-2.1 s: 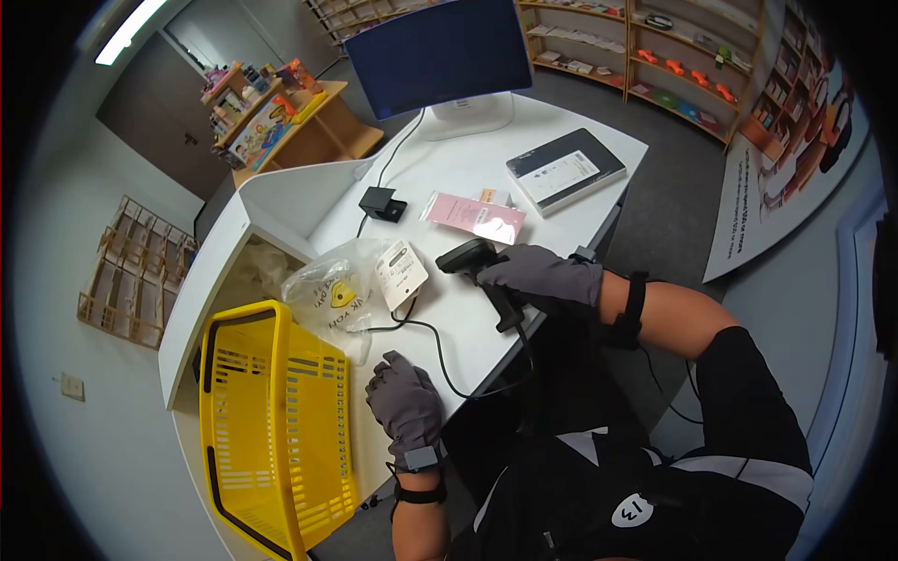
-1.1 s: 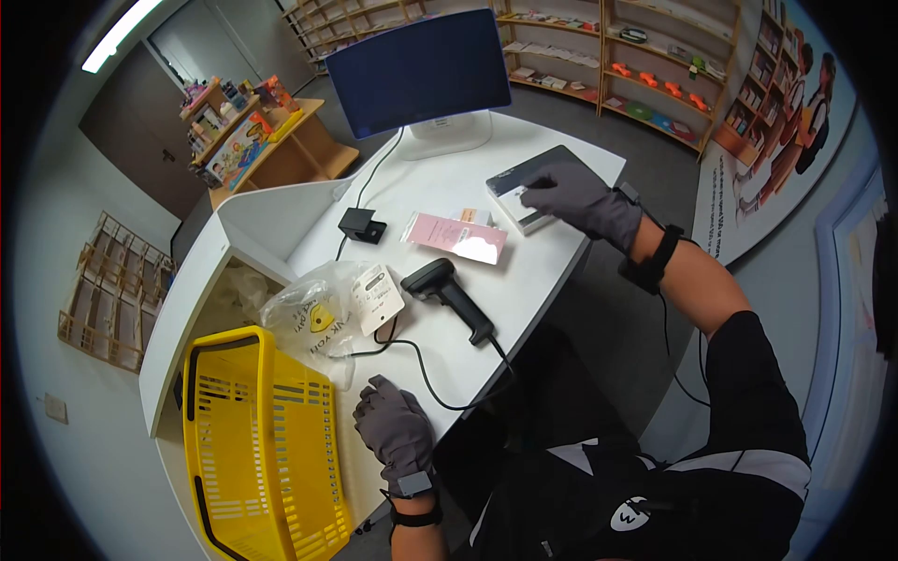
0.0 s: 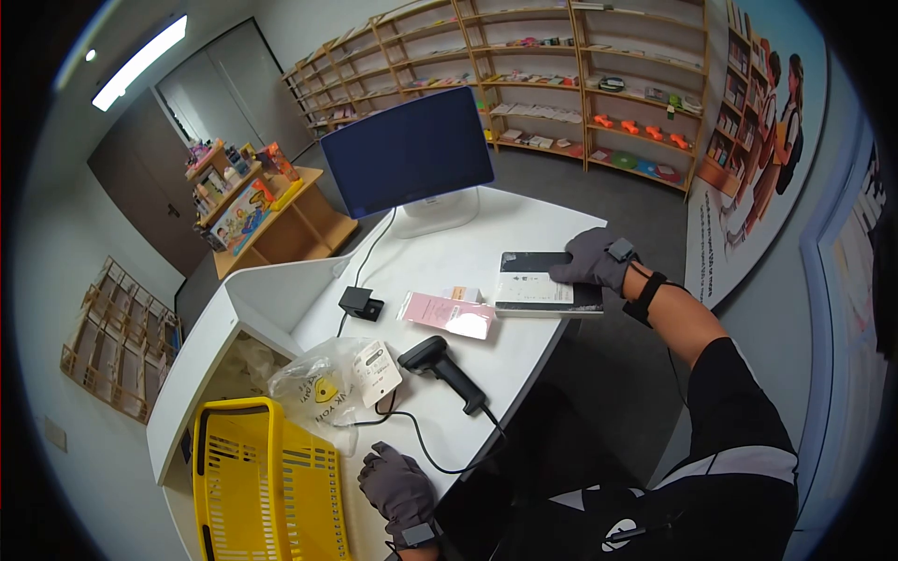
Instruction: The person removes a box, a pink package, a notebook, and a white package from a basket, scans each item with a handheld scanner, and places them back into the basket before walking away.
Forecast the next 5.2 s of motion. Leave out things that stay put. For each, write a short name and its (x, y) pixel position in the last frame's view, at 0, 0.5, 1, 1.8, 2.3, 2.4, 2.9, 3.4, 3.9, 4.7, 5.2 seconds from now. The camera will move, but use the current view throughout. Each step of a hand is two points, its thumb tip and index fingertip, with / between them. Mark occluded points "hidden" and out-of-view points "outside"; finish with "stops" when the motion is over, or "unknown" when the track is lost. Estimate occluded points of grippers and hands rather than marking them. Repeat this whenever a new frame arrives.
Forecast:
black notebook with white label: (547, 283) (552, 290) (554, 299) (529, 308) (438, 406) (434, 415) (412, 463) (210, 560) (208, 518) (278, 516) (297, 507)
left hand: (402, 460)/(376, 448) (402, 460)/(377, 447) (400, 461)/(374, 447) (403, 458)/(376, 443) (437, 430)/(433, 426) (431, 429)/(438, 432) (421, 472)/(423, 470) outside (201, 515)/(194, 517) (276, 521)/(265, 514) (302, 523)/(289, 526)
right hand: (555, 276)/(579, 258) (577, 262)/(575, 270) (584, 278)/(573, 290) (563, 300)/(550, 309) (492, 382)/(483, 395) (484, 394)/(479, 410) (493, 370)/(480, 400) (495, 348)/(490, 388) (501, 338)/(501, 377) stops

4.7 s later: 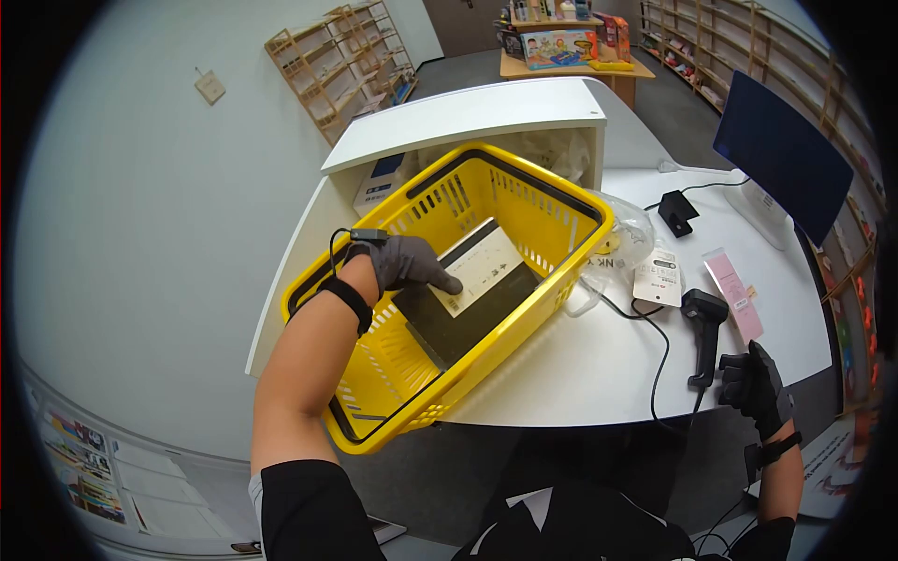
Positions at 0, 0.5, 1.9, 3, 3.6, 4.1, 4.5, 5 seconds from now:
black notebook with white label: (466, 292) (474, 298) (469, 288) (472, 349) stops
flat pink package: (732, 295) (732, 295) (734, 286) (651, 282) (473, 241) (522, 272) stops
left hand: (459, 293)/(439, 278) (469, 315)/(440, 305) (455, 299)/(449, 281) (546, 277)/(576, 232) (440, 237)/(431, 235) (451, 314)/(449, 297) (471, 297)/(463, 296) (460, 299)/(451, 299)
right hand: (754, 335)/(728, 365) (751, 338)/(719, 363) (741, 327)/(755, 294) (668, 297)/(663, 230) (763, 325)/(781, 298) (756, 338)/(779, 318) stops

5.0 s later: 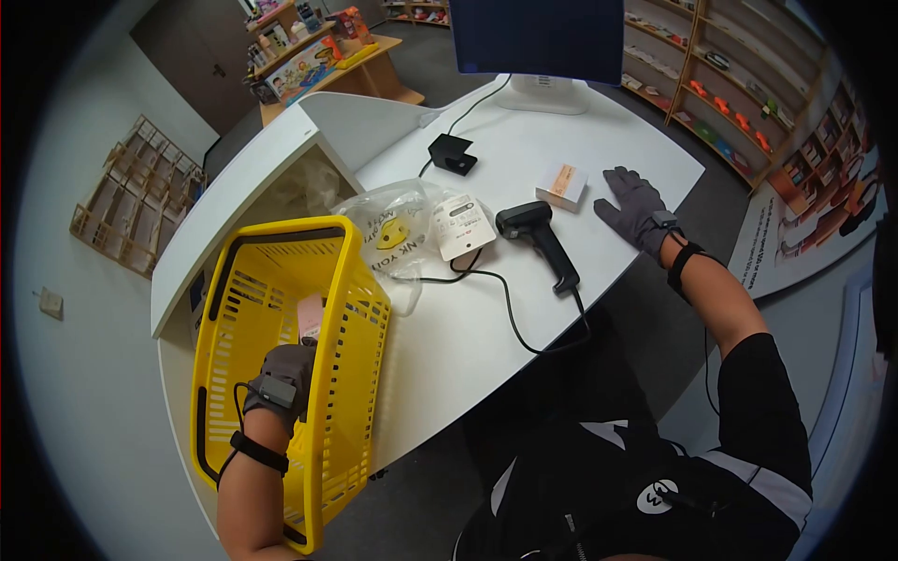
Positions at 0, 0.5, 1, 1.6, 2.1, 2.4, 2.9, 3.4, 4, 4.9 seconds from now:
small white and orange box: (561, 185) (561, 185) (561, 185) (561, 185) (570, 178) (555, 144) (360, 296) (296, 287) (315, 330) (312, 334)
left hand: (307, 370)/(302, 374) (325, 348)/(317, 346) (368, 298)/(359, 293) (334, 355)/(325, 352) (317, 371)/(306, 364) (300, 334)/(282, 324) (339, 359)/(275, 231) (307, 342)/(247, 230) (321, 341)/(282, 320) (329, 355)/(286, 313)

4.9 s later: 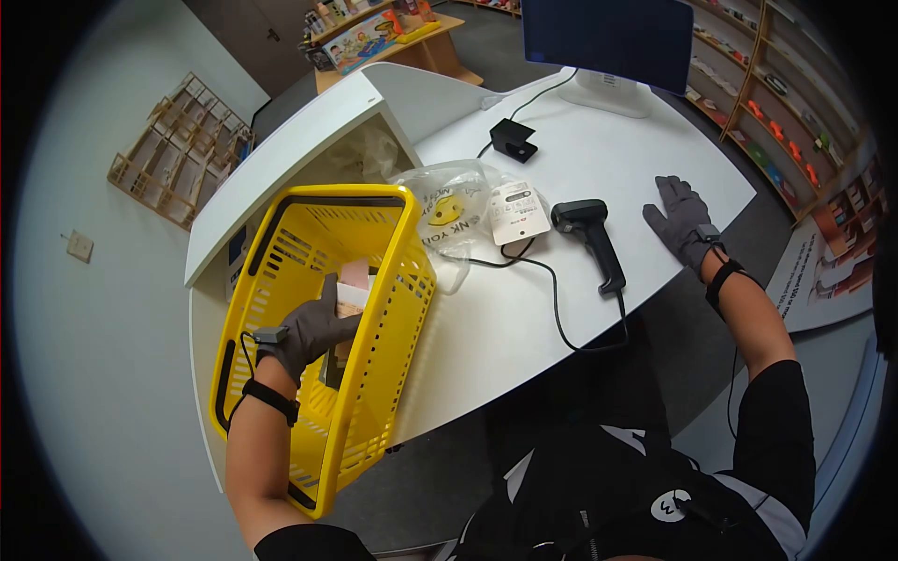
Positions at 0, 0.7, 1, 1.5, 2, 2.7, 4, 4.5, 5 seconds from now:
black handheld barcode scanner: (593, 236) (593, 236) (593, 236) (593, 236) (592, 234) (606, 234) (617, 208) stops
small white and orange box: (351, 300) (356, 300) (361, 303) (361, 303) (361, 303) (359, 305) (347, 328) stops
white carded package: (518, 212) (518, 212) (518, 212) (518, 212) (518, 212) (518, 212) (485, 138) (386, 240) (371, 243)
left hand: (366, 324)/(327, 277) (376, 324)/(348, 276) (368, 316)/(356, 272) (368, 317)/(351, 273) (368, 315)/(353, 275) (367, 316)/(352, 271) (359, 284)/(345, 243) (356, 265)/(331, 220) (331, 263)/(324, 240)

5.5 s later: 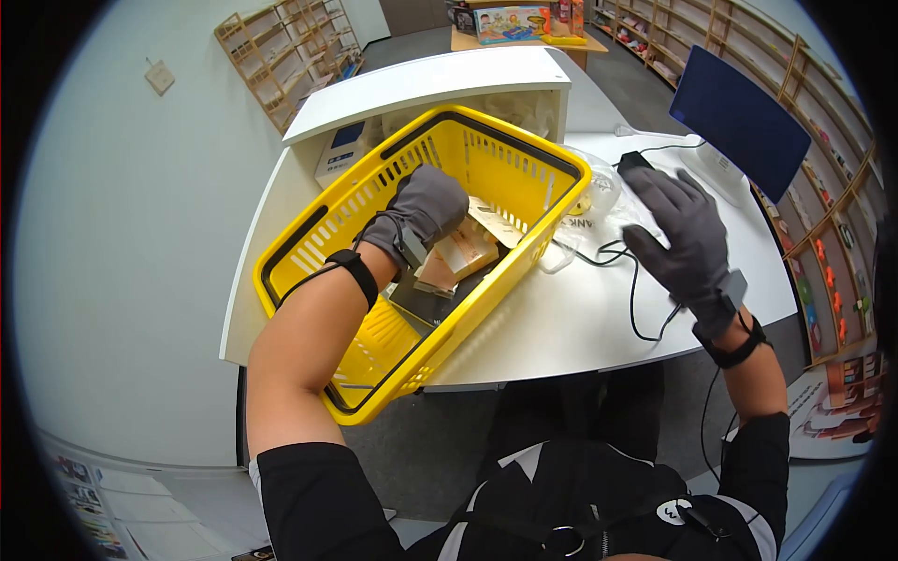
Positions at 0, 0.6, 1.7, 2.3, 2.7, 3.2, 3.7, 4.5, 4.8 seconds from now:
left hand: (448, 199)/(441, 197) (483, 235)/(478, 190) (473, 214)/(452, 161) (278, 291)/(264, 304) (308, 312)/(302, 295) (295, 288)/(276, 291) (299, 289)/(279, 292) (278, 273)/(265, 266) (270, 241)/(252, 235)
right hand: (635, 230)/(631, 179) (729, 288)/(744, 268) (717, 289)/(735, 275) (716, 289)/(733, 273) (717, 287)/(732, 271) (717, 286)/(734, 271) (711, 206)/(721, 170) (567, 198)/(569, 174) (568, 186)/(571, 168)

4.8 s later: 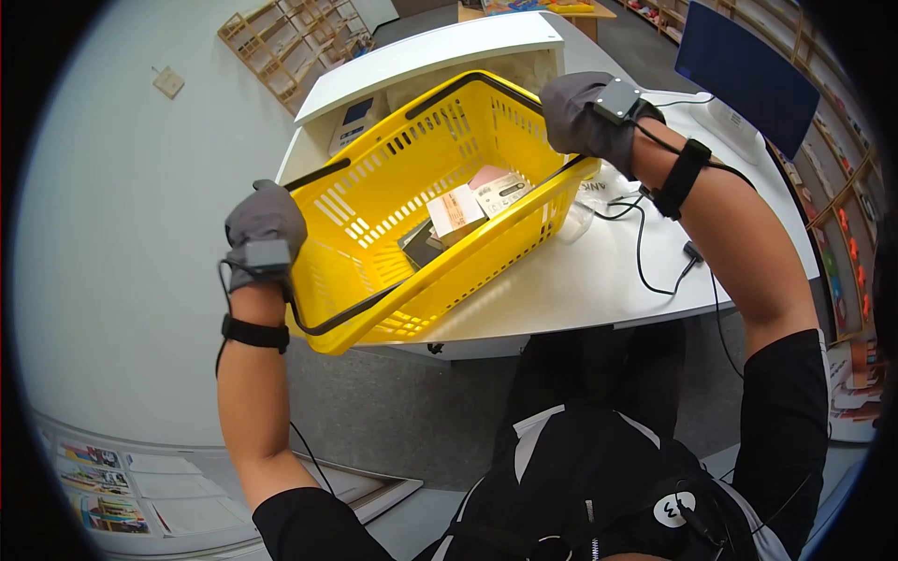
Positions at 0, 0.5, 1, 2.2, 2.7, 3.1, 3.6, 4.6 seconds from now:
yellow shopping basket: (438, 217) (435, 223) (417, 240) (456, 218) (474, 197) (491, 195) (583, 199) (198, 358)
left hand: (282, 205)/(265, 201) (309, 125)/(303, 147) (364, 88)/(358, 105) (354, 115)/(346, 109) (369, 63)/(367, 53) (344, 5)/outside (327, 22)/outside (86, 411)/(66, 380)
right hand: (563, 133)/(566, 118) (469, 84)/(485, 101) (368, 166)/(400, 176) (765, 266)/(771, 288) (759, 260)/(765, 282) (757, 258)/(762, 281) (759, 258)/(764, 283) (730, 215)/(739, 243)

